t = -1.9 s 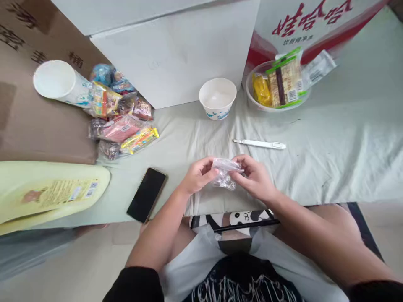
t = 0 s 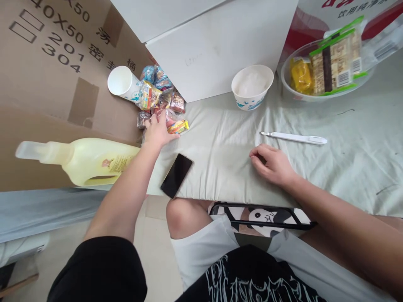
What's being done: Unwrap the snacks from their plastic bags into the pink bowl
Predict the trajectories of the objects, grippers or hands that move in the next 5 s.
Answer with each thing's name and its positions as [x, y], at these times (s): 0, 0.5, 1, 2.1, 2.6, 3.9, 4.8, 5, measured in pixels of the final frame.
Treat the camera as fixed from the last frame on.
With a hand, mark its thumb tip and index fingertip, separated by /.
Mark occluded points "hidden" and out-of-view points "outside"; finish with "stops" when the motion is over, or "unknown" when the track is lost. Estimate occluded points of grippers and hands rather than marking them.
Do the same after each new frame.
bunch of yellow snack bars: [178, 128] [188, 129] [231, 138] [244, 139] [245, 142] [255, 142] [261, 153] [258, 152]
large clear plastic wrap: [178, 128] [187, 130] [231, 138] [245, 142] [245, 139] [262, 135] [268, 151] [260, 150]
wrapped pink snack pack: hidden [175, 118] [221, 116] [218, 111] stops
wrapped orange-red snack pack: hidden [177, 127] [221, 128] [214, 128] stops
wrapped brown and yellow snack bundle: [177, 104] [180, 103] [203, 104] [197, 102] stops
left hand: [179, 136]/[163, 111] [181, 135]/[176, 119] [219, 143]/[223, 126] [230, 127]/[237, 129] [245, 143]/[246, 129] [262, 160]/[246, 126] [266, 160]/[251, 128] [265, 158]/[249, 128]
right hand: [254, 157]/[252, 160] [253, 158]/[251, 161] [252, 158]/[249, 160] [275, 139]/[273, 138] [251, 164]/[249, 152] [262, 153]/[262, 153] [265, 146]/[262, 136] [261, 151]/[255, 140]

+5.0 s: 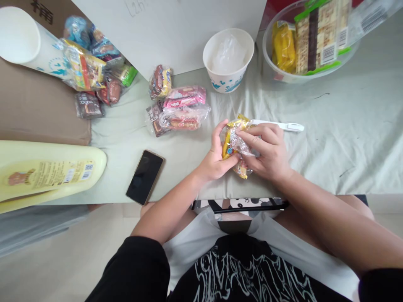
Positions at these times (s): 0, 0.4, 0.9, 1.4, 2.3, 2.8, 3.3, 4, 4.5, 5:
bunch of yellow snack bars: [237, 147] [239, 150] [236, 151] [221, 131] [213, 121] [196, 115] [202, 119] [218, 133] [227, 142] [229, 152]
large clear plastic wrap: [239, 145] [239, 149] [237, 151] [226, 131] [214, 123] [199, 116] [204, 120] [218, 134] [232, 140] [229, 152]
white craft knife: [275, 125] [275, 125] [275, 125] [274, 116] [245, 144] [249, 145] [278, 117] [277, 121] stops
left hand: [245, 155]/[227, 118] [246, 163]/[234, 130] [237, 161]/[238, 146] [220, 142]/[216, 131] [218, 139]/[209, 133] [205, 132]/[189, 127] [206, 131]/[193, 128] [215, 138]/[203, 123] [196, 133]/[190, 132] [220, 152]/[221, 141]
right hand: [241, 146]/[234, 134] [244, 152]/[230, 143] [256, 147]/[244, 147] [267, 123]/[267, 123] [241, 148]/[240, 151] [246, 147]/[247, 149] [272, 125]/[274, 124] [241, 159]/[234, 154] [280, 130]/[275, 128] [243, 157]/[237, 143]

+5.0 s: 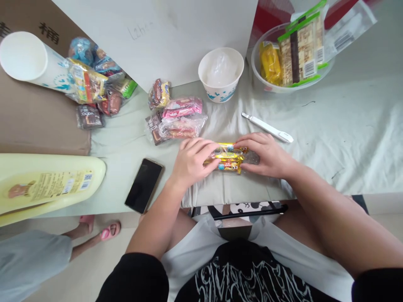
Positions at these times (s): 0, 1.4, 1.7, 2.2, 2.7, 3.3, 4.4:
bunch of yellow snack bars: [227, 158] [228, 168] [221, 160] [226, 158] [240, 163] [245, 153] [248, 157]
large clear plastic wrap: [227, 158] [223, 173] [219, 163] [220, 155] [226, 154] [233, 146] [251, 120]
left hand: [218, 158]/[219, 148] [225, 154]/[225, 154] [213, 141]/[211, 148] [205, 135]/[207, 145] [208, 140]/[206, 146] [228, 151]/[221, 154] [221, 149]/[223, 158]
right hand: [240, 162]/[234, 149] [243, 160]/[237, 157] [253, 149]/[253, 139] [234, 158]/[239, 130] [240, 151]/[239, 139] [246, 140]/[253, 129] unknown

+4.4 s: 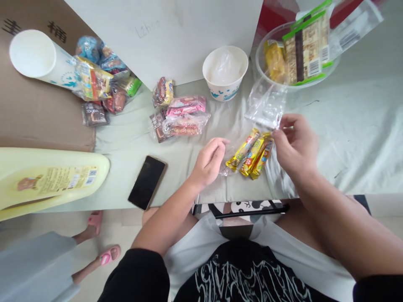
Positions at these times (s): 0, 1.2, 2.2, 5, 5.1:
bunch of yellow snack bars: [251, 154] [248, 144] [277, 157] hidden [314, 68]
large clear plastic wrap: [255, 117] [230, 140] [221, 133] [198, 123] [197, 121]
left hand: [224, 146]/[226, 156] [214, 135]/[219, 138] [193, 134]/[193, 138] [206, 137]/[201, 146] [206, 137]/[202, 146]

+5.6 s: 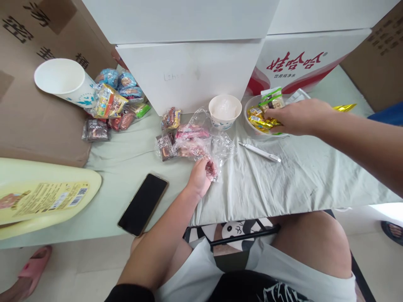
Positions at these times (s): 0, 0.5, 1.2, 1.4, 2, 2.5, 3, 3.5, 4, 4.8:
bunch of yellow snack bars: [290, 116] [314, 90] [259, 118] [263, 117] [258, 116] [272, 118] stops
large clear plastic wrap: [207, 144] [209, 144] [209, 142] [210, 142] [212, 141] [209, 144] [223, 169] [228, 172] [225, 159] [237, 159]
left hand: [212, 157]/[209, 164] [212, 157]/[209, 164] [214, 155]/[210, 164] [215, 156]/[211, 165] [218, 158]/[214, 165] [217, 161]/[215, 170] [227, 170]/[225, 181] [207, 164]/[202, 174] [201, 153]/[189, 158] [209, 158]/[203, 159]
right hand: [267, 131]/[267, 121] [293, 93]/[286, 80] [253, 116]/[254, 96] [259, 118]/[259, 97] [255, 123]/[262, 103] [266, 144]/[267, 120] [240, 182]/[235, 157] [240, 161]/[237, 148] [259, 162]/[258, 151] [267, 150]/[269, 141]

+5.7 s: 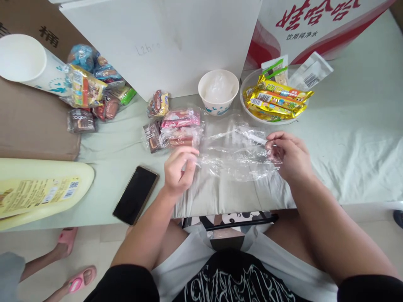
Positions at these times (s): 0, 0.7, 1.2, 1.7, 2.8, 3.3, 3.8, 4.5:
large clear plastic wrap: [234, 153] [222, 143] [229, 145] [230, 151] [227, 148] [222, 154] [216, 174] [219, 158]
left hand: [194, 159]/[199, 164] [177, 146]/[179, 158] [187, 149]/[188, 161] [192, 150]/[190, 160] [193, 152]/[187, 164] [170, 153]/[179, 165] [178, 172]/[177, 179] [180, 159]/[182, 171]
right hand: [271, 143]/[268, 140] [261, 145]/[262, 155] [271, 142]/[267, 151] [266, 143]/[264, 151] [257, 147]/[260, 132] [258, 148]/[261, 148] [254, 163]/[258, 157] [251, 161]/[258, 165]

